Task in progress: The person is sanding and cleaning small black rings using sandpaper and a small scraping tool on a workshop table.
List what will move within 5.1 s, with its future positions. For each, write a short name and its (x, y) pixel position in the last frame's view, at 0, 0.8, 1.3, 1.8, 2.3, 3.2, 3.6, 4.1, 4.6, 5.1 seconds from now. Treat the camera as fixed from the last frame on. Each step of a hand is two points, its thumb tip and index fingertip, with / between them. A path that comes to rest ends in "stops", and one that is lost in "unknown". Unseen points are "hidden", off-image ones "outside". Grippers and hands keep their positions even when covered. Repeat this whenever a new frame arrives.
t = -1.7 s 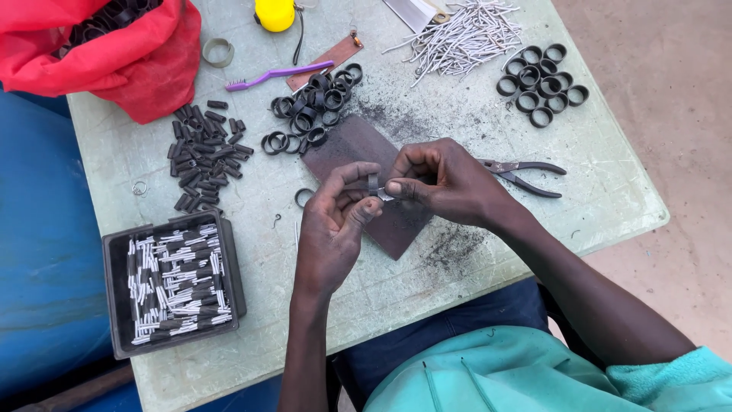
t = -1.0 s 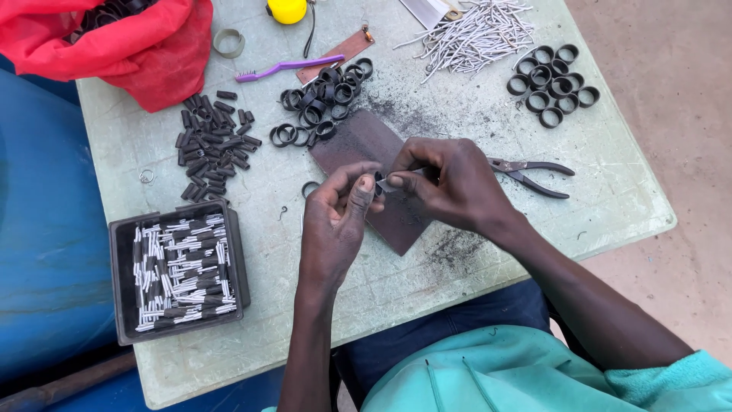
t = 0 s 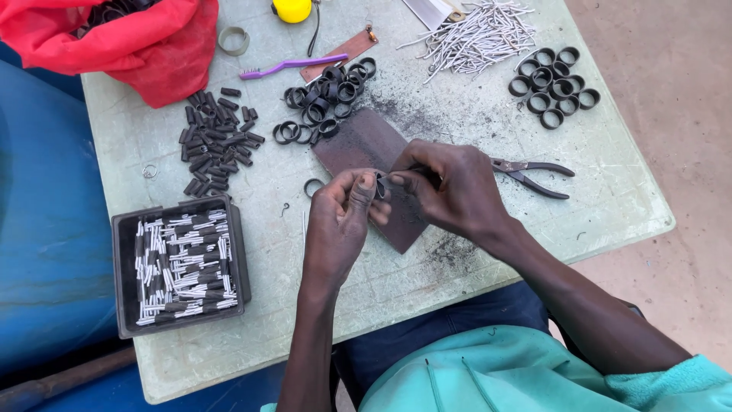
left hand: (366, 174)/(386, 176) (368, 177)/(391, 175) (388, 188)/(388, 158) (367, 177)/(391, 181) (360, 174)/(387, 171) (370, 182)/(387, 167) (370, 179)/(394, 165) (365, 179)/(395, 169) (367, 176)/(388, 158) (374, 182)/(388, 160)
right hand: (396, 174)/(398, 179) (394, 176)/(397, 181) (394, 185)/(396, 188) (392, 175)/(399, 184) (393, 175)/(399, 182) (398, 180)/(402, 182) (402, 178)/(400, 178) (405, 191)/(403, 190) (414, 168)/(408, 164) (410, 178)/(407, 174)

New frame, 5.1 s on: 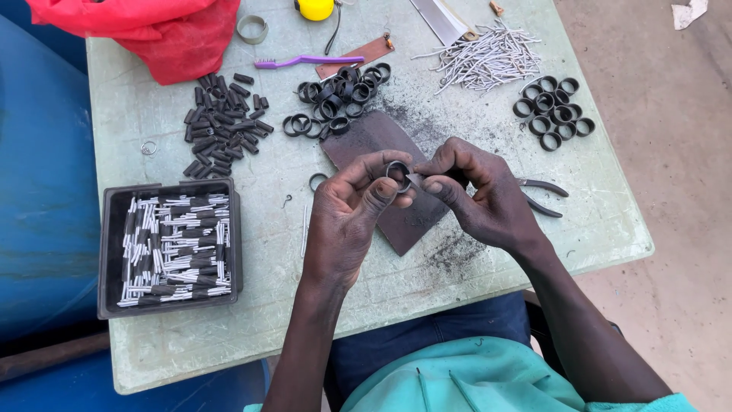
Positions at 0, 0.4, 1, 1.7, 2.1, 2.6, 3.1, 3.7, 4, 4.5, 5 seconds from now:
small metal scraping blade: (419, 181) (415, 184) (432, 168) (433, 162) (428, 166) (411, 183) (415, 176) (413, 182) (416, 180) (415, 185) (418, 178)
left hand: (393, 176)/(405, 158) (399, 178)/(412, 165) (385, 173)/(413, 156) (409, 181)/(399, 140) (408, 184)/(387, 145) (412, 188)/(402, 154) (396, 177)/(402, 161) (403, 179)/(403, 156) (393, 175)/(407, 178) (408, 184)/(407, 149) (393, 178)/(408, 172)
right hand: (425, 178)/(421, 174) (420, 183)/(417, 184) (442, 165)/(425, 167) (404, 172)/(391, 178) (434, 159)/(419, 169) (407, 179)/(412, 183) (414, 172)/(418, 179) (415, 178)/(418, 186) (411, 171)/(416, 180) (415, 179)/(421, 192) (411, 172)/(421, 187)

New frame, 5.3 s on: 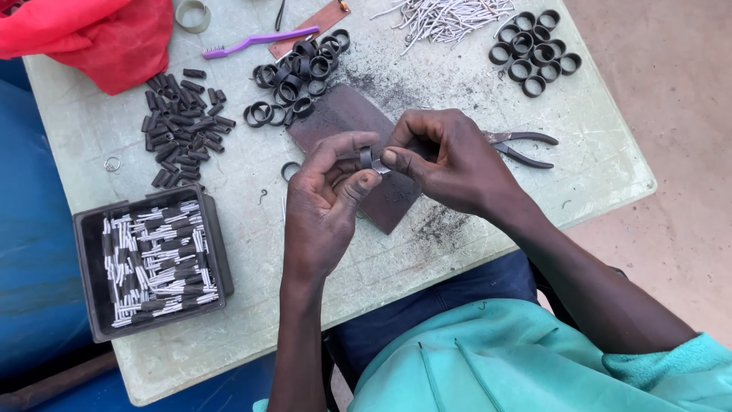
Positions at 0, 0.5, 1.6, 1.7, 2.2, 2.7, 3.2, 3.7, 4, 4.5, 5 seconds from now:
black ring: (366, 158) (361, 164) (363, 157) (367, 158) (368, 165) (348, 153) (361, 162) (361, 169) (363, 168) (357, 164) (351, 160)
small metal scraping blade: (382, 166) (384, 158) (378, 163) (383, 165) (391, 152) (418, 123) (402, 138) (390, 152) (394, 147) (381, 167) (376, 176)
left hand: (373, 163)/(374, 131) (356, 160)/(367, 148) (366, 162)/(367, 139) (365, 163)/(373, 140) (353, 156)/(374, 149) (348, 162)/(350, 129) (355, 161)/(366, 142) (344, 164)/(372, 152) (351, 162)/(375, 144) (359, 177)/(359, 139) (362, 172)/(354, 137)
right hand: (381, 156)/(391, 167) (373, 150)/(383, 160) (377, 153)/(383, 165) (382, 159)/(388, 171) (377, 146)/(387, 150) (387, 140)/(406, 119) (367, 144)/(384, 151) (377, 143)/(388, 151) (380, 141)/(394, 144) (380, 161)/(380, 161) (373, 171)/(383, 177)

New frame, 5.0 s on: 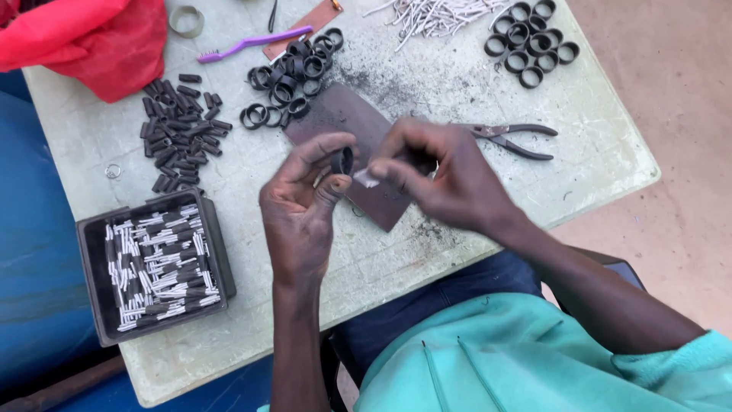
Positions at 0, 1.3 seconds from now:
left hand: (354, 173)/(346, 139) (368, 180)/(344, 146)

